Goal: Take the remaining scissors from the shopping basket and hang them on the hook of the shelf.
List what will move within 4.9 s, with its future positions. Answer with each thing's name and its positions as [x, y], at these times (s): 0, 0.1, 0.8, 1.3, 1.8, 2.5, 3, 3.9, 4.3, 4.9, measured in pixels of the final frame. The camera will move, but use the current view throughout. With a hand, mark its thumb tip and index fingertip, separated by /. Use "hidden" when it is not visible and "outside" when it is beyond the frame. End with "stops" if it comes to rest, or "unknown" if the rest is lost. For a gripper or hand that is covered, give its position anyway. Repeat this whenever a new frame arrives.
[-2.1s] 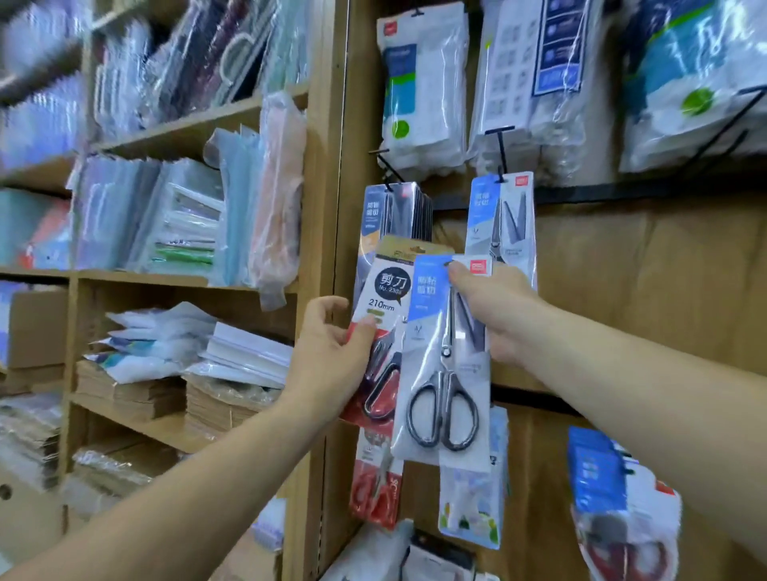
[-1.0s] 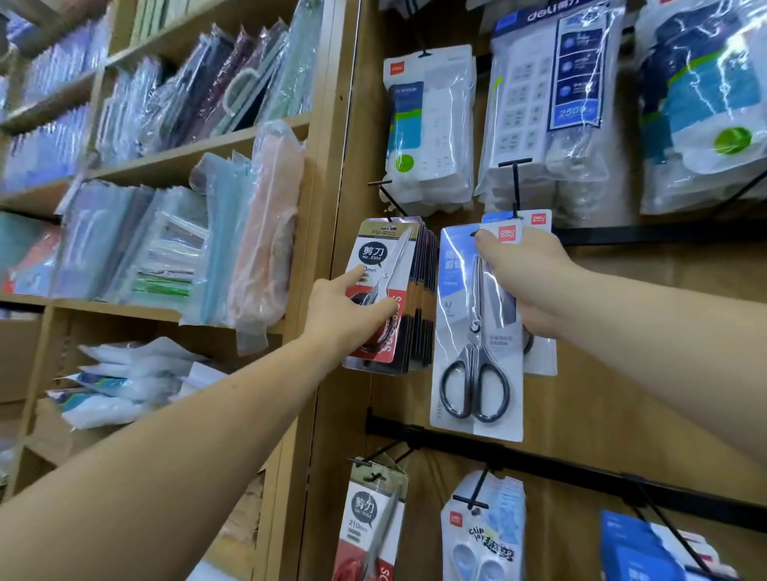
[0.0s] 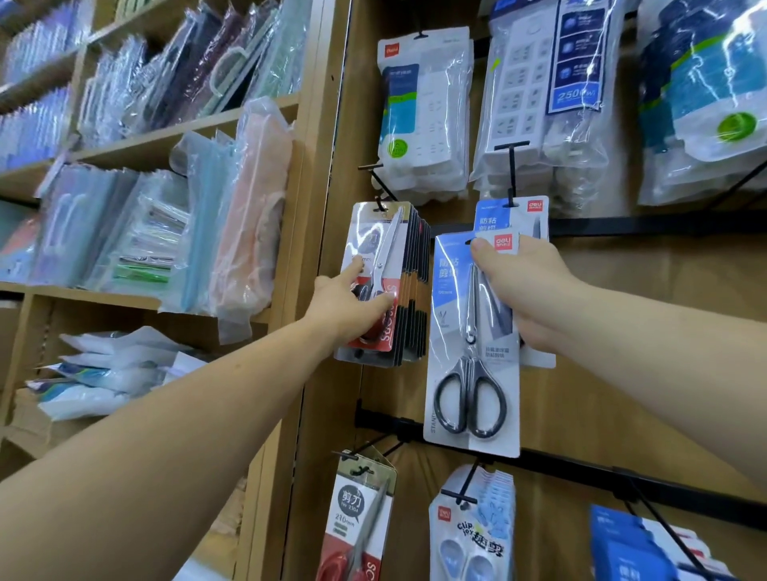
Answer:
black scissors on blue-white card: [473, 343] [474, 343] [629, 304] [643, 304] [493, 270] [495, 276] hidden hidden hidden hidden
left hand: [392, 292]/[357, 255] [389, 306]/[359, 267] [658, 367]/[650, 337] [695, 348]/[686, 340] [484, 288]/[484, 265] [480, 336]/[468, 305] outside outside outside outside
right hand: [474, 238]/[472, 248] [477, 238]/[473, 249] [691, 249]/[713, 241] [750, 305]/[744, 237] [539, 271]/[548, 210] [526, 310]/[542, 294] outside outside outside outside

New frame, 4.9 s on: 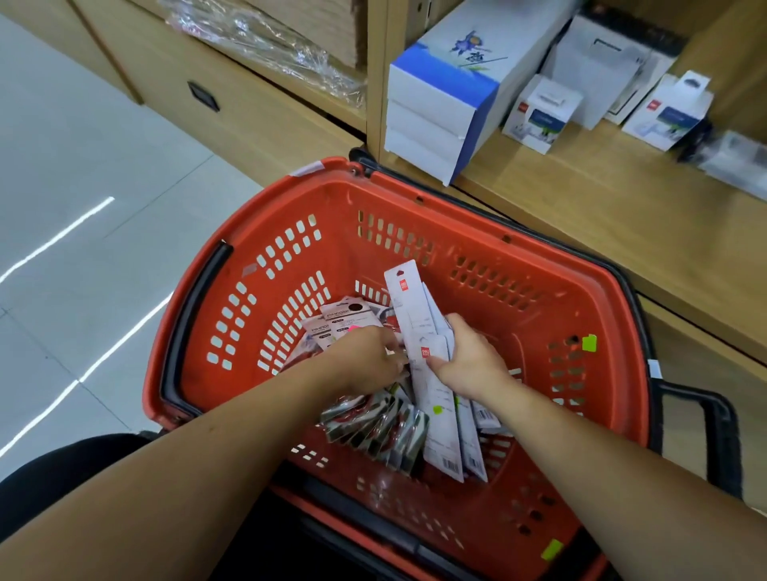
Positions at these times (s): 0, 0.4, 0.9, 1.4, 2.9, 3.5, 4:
black scissors on blue-white card: hidden hidden [404, 377] [379, 390] hidden hidden hidden
black scissors on blue-white card: hidden hidden hidden [462, 482] outside hidden hidden
black scissors on blue-white card: hidden [470, 343] [450, 355] [448, 372] hidden hidden hidden
left hand: [401, 359]/[401, 351] [520, 405]/[436, 299] [439, 349]/[439, 324] [418, 339]/[425, 325] unknown
right hand: [426, 361]/[433, 331] [433, 316]/[453, 298] [439, 323]/[445, 311] [430, 328]/[431, 343] unknown

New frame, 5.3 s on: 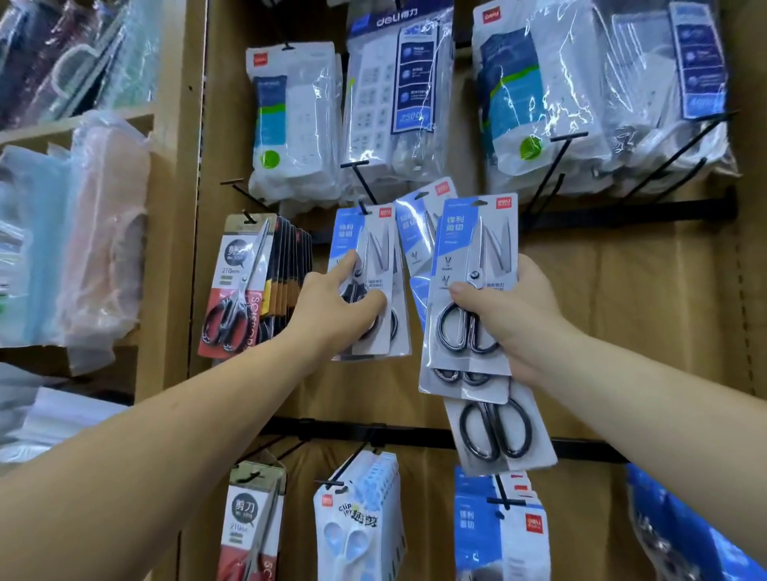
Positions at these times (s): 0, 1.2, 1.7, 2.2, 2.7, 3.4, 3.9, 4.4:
black scissors on blue-white card: [363, 281] [348, 271] hidden hidden hidden hidden hidden hidden
black scissors on blue-white card: [425, 246] [373, 229] [352, 271] [361, 282] [368, 282] [352, 278] [352, 278] hidden
black scissors on blue-white card: [494, 413] [425, 449] [445, 436] [450, 442] [460, 454] [379, 412] [358, 360] [355, 279]
black scissors on blue-white card: [463, 374] [418, 402] [433, 390] [436, 397] [448, 410] [408, 381] [424, 368] [445, 399]
black scissors on blue-white card: [472, 284] [439, 309] [442, 301] [438, 304] [459, 316] [446, 310] [474, 293] [440, 302]
left hand: [379, 294]/[349, 248] [381, 308]/[374, 312] [328, 316]/[333, 322] [344, 312]/[338, 287] [362, 333]/[353, 307] [363, 369]/[384, 387] [324, 350]/[345, 367] [321, 272]/[334, 292]
right hand: [449, 290]/[473, 261] [419, 307]/[431, 288] [417, 301]/[443, 276] [414, 309]/[436, 280] [437, 320]/[457, 293] [426, 309]/[439, 295] [439, 293]/[460, 279] [430, 294]/[458, 260]

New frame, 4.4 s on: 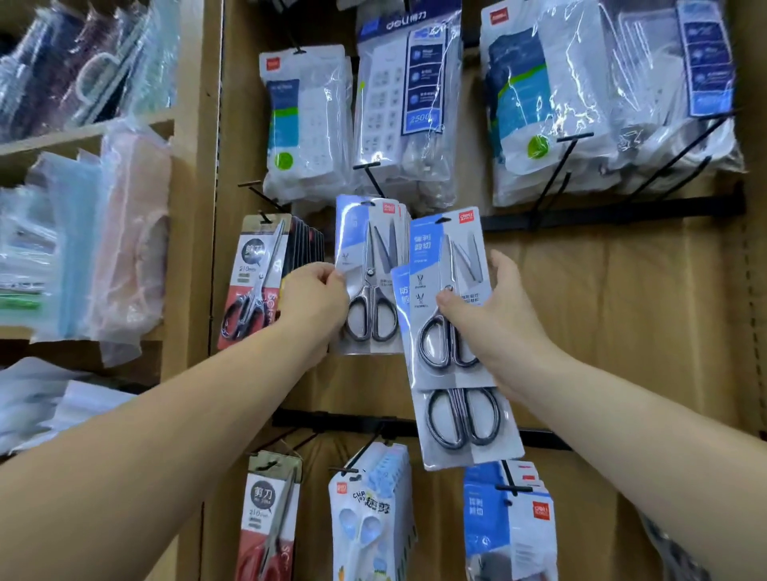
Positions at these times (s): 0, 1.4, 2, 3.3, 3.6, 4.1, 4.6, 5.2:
black scissors on blue-white card: [455, 389] [435, 385] [364, 267] [340, 250] [340, 250] hidden hidden hidden
black scissors on blue-white card: [451, 297] [451, 299] [454, 284] [368, 267] [376, 267] [367, 273] [368, 277] [373, 278]
left hand: [336, 270]/[349, 288] [410, 350]/[404, 369] [346, 288]/[341, 270] [377, 321]/[358, 278] [390, 318]/[367, 274] [381, 324]/[348, 277] [375, 338]/[344, 283] [377, 333]/[348, 289]
right hand: [441, 290]/[467, 257] [444, 293]/[460, 260] [449, 273]/[476, 236] [360, 266]/[390, 226] [364, 265]/[389, 227] [368, 277]/[393, 230] [383, 301]/[403, 260] [387, 301]/[408, 276]

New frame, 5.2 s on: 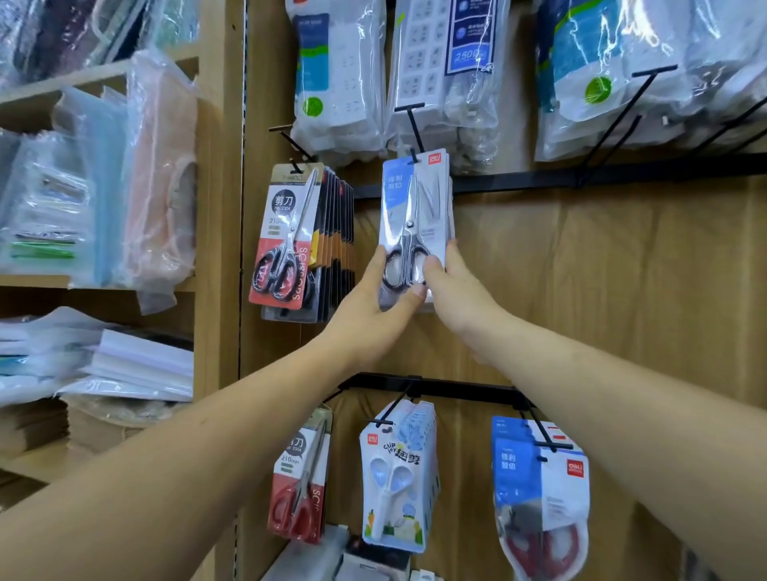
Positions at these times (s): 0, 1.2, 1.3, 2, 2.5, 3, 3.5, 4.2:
left hand: [418, 287]/[387, 242] outside outside outside outside outside outside outside
right hand: [428, 255]/[448, 231] outside outside outside outside outside outside outside

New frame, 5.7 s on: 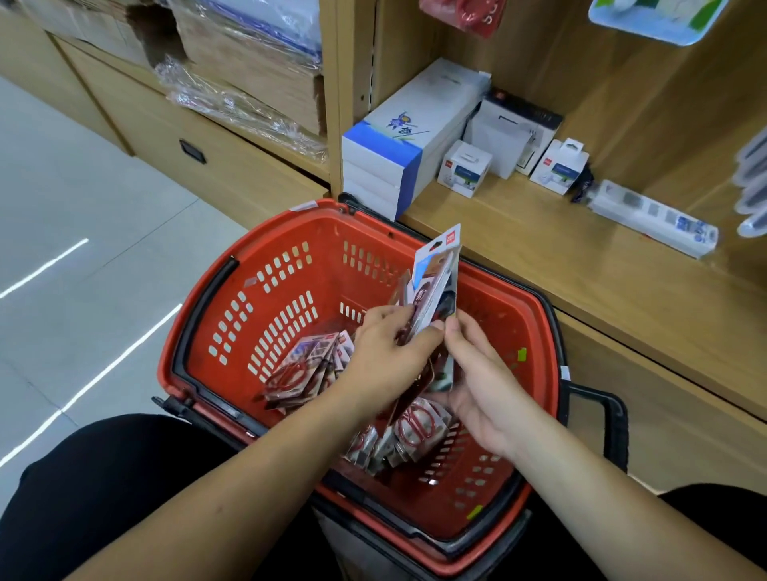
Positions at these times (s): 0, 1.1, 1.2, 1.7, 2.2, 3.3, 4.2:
red scissors on red card: [405, 341] [413, 301] [405, 297] [510, 241] hidden hidden hidden
black scissors on red card: [429, 329] [478, 319] [479, 295] [630, 245] hidden hidden hidden
red scissors on white card: [431, 287] [493, 263] [521, 253] [672, 158] hidden hidden hidden
left hand: [442, 325]/[448, 316] [388, 296]/[383, 277] [384, 288]/[375, 269] [527, 324]/[466, 175] unknown
right hand: [442, 319]/[426, 307] [473, 325]/[480, 282] [495, 313]/[506, 276] [577, 301]/[635, 215] unknown

